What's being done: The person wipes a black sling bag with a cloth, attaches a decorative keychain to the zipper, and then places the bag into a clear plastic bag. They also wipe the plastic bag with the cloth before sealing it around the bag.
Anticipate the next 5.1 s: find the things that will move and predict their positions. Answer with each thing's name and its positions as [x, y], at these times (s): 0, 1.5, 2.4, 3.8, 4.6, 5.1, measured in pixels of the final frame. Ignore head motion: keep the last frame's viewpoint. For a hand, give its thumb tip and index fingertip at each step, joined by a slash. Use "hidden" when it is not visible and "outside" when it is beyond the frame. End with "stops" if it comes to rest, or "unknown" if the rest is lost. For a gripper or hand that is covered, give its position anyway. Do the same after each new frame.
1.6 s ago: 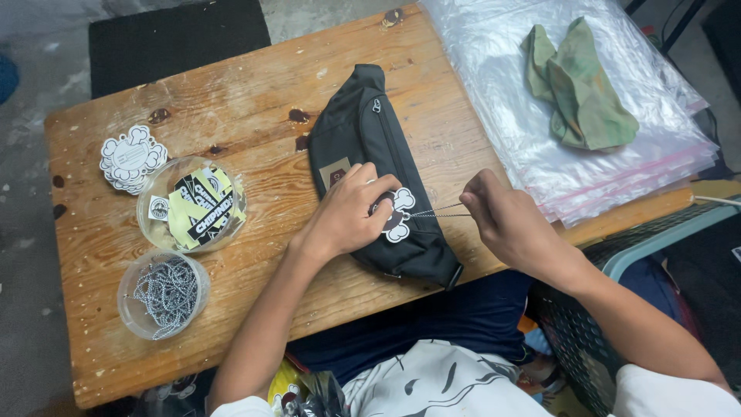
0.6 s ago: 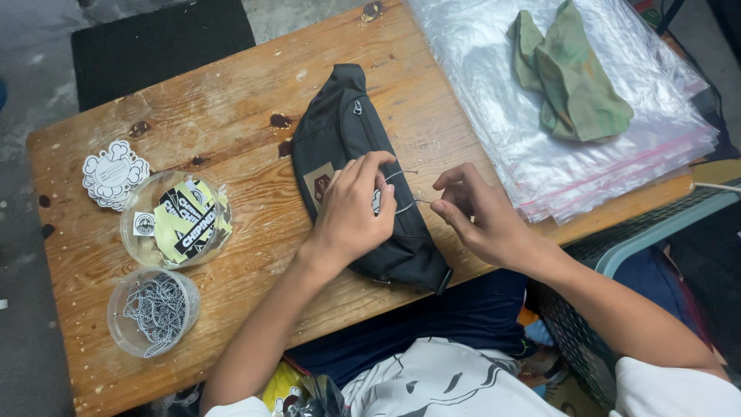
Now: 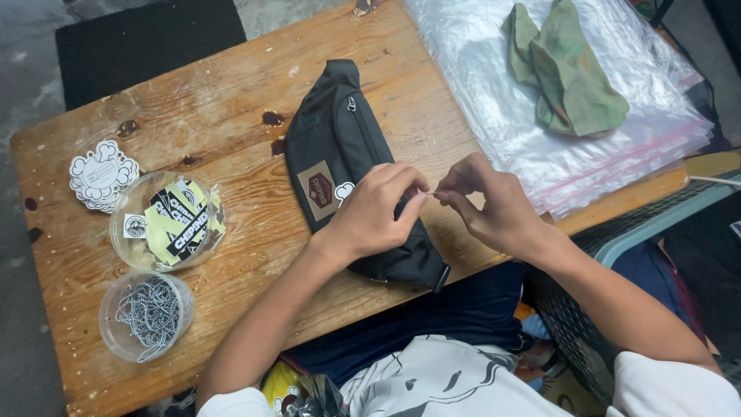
skull-and-bones keychain tag with ball chain: [350, 193] [347, 201] [347, 202] [340, 211] [384, 203] [386, 203]
left hand: [427, 196]/[429, 192] [414, 199]/[419, 200] [419, 204]/[422, 206] [392, 185]/[390, 170] [420, 187]/[424, 186] [418, 190]/[416, 195]
right hand: [442, 196]/[447, 183] [434, 206]/[437, 208] [431, 198]/[428, 200] [434, 193]/[440, 189] [424, 188]/[423, 176] [425, 195]/[419, 185]

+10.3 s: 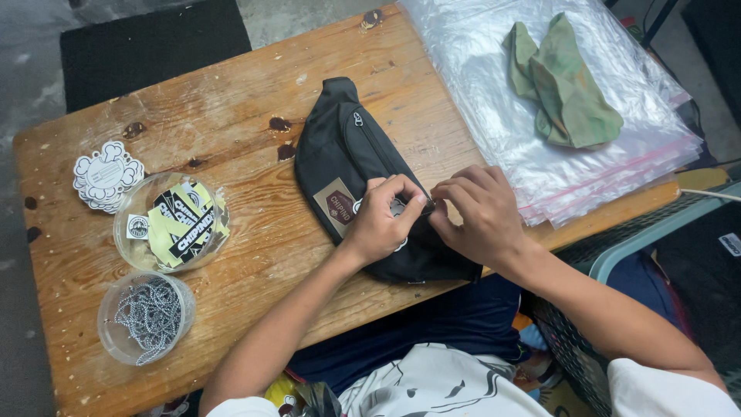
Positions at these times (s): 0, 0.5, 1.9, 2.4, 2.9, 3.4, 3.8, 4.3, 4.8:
black sling bag: [369, 178] [369, 178] [369, 178] [369, 215] [394, 205] outside [668, 398] [620, 369] [620, 369]
skull-and-bones keychain tag with ball chain: [396, 208] [396, 210] [365, 227] [354, 220] [358, 193] outside [662, 355] [601, 333] [601, 333]
green cloth: [564, 87] [564, 87] [564, 87] [564, 87] [564, 87] [564, 87] [564, 87] [564, 87] [551, 63]
left hand: [422, 198]/[421, 206] [426, 193]/[425, 201] [410, 272]/[412, 264] [389, 306]/[400, 306] [284, 234]/[277, 225] [674, 198]/[634, 208] [603, 305]/[605, 299] [631, 241]/[649, 234] [527, 163]/[522, 156]
right hand: [441, 197]/[434, 198] [434, 198]/[432, 195] [394, 143]/[380, 120] [385, 153]/[373, 104] [466, 197]/[482, 187] outside outside [694, 282]/[712, 267] [558, 101]/[564, 97]

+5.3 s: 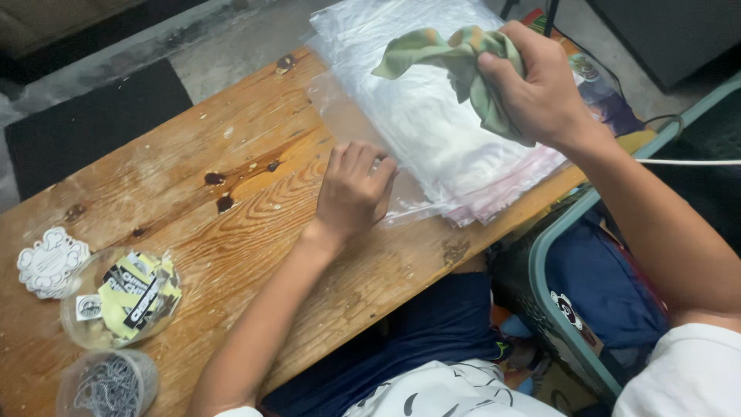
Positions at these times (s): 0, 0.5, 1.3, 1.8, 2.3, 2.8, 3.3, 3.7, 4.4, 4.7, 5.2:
green cloth: [469, 70] [306, 204] [283, 310] [233, 198] [227, 178] [281, 90] [305, 221] [345, 131] [331, 154] [296, 261] [264, 210]
clear zip plastic bag: [388, 145] [317, 206] [297, 209] [290, 207] [283, 208] [294, 213] [297, 205] [301, 206] [296, 211] [287, 209] [278, 215]
left hand: [395, 166]/[387, 169] [296, 269]/[285, 263] [249, 251]/[236, 206] [305, 303]/[236, 228] [307, 301]/[222, 233] [307, 305]/[237, 235] [304, 310]/[252, 233] [303, 308]/[253, 233] [252, 269]/[247, 223] [233, 269]/[229, 221] [246, 283]/[225, 221]
right hand: [485, 55]/[497, 68] [304, 201]/[309, 191] [307, 344]/[283, 345] [247, 242]/[232, 228] [239, 222]/[210, 199] [270, 113]/[263, 96] [313, 259]/[281, 238] [351, 170]/[330, 133] [331, 185]/[306, 161] [300, 305]/[277, 294] [267, 256]/[233, 240]

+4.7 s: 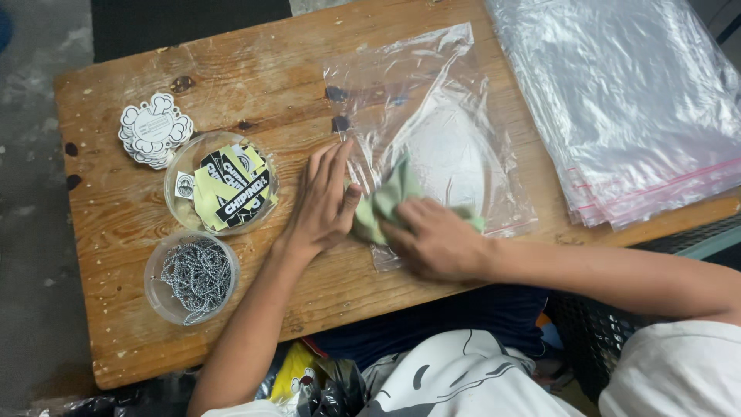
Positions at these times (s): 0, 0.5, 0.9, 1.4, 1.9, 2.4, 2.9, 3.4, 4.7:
green cloth: [399, 203] [380, 140] [349, 131] [319, 107] [386, 56] [434, 103] [467, 88] [371, 232] [454, 249]
left hand: [359, 189]/[352, 140] [370, 208]/[353, 137] [391, 261]/[362, 152] [393, 261]/[362, 152] [392, 257]/[371, 159] [393, 246]/[370, 165] [390, 239]/[370, 166] [360, 200]/[347, 133] [378, 226]/[395, 188]
right hand: [396, 247]/[376, 229] [373, 188]/[347, 161] [357, 198]/[353, 179] [327, 139]/[297, 119] [380, 84]/[367, 63] [432, 135]/[418, 109] [467, 121]/[450, 88] [379, 272]/[360, 264] [474, 269]/[445, 260]

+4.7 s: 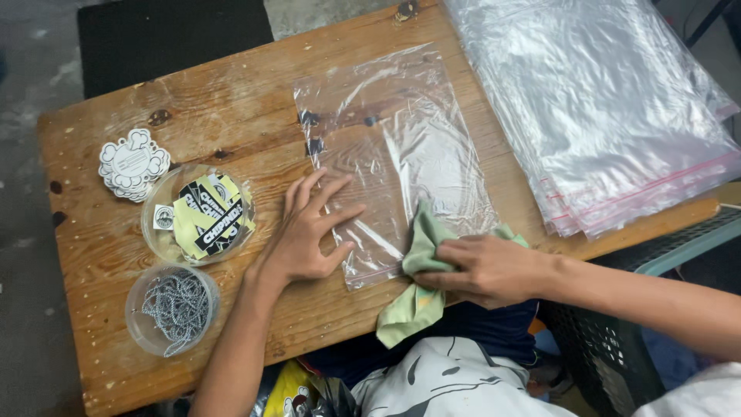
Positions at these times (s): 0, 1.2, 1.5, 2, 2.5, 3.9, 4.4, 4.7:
green cloth: [426, 269] [510, 113] [442, 139] [358, 162] [349, 289] [410, 46] [443, 208] [426, 82]
clear zip plastic bag: [396, 166] [413, 175] [417, 168] [404, 176] [400, 173] [396, 182] [388, 178] [400, 183]
left hand: [352, 248]/[367, 210] [295, 118]/[319, 147] [356, 195]/[344, 157] [333, 196]/[329, 165] [315, 195]/[317, 157] [370, 271]/[341, 181] [367, 278]/[349, 190] [369, 280]/[350, 192]
right hand: [447, 287]/[418, 279] [526, 75]/[522, 89] [441, 120]/[424, 104] [347, 193]/[327, 165] [366, 328]/[340, 319] [404, 55]/[402, 40] [448, 237]/[424, 208] [422, 107]/[413, 80]

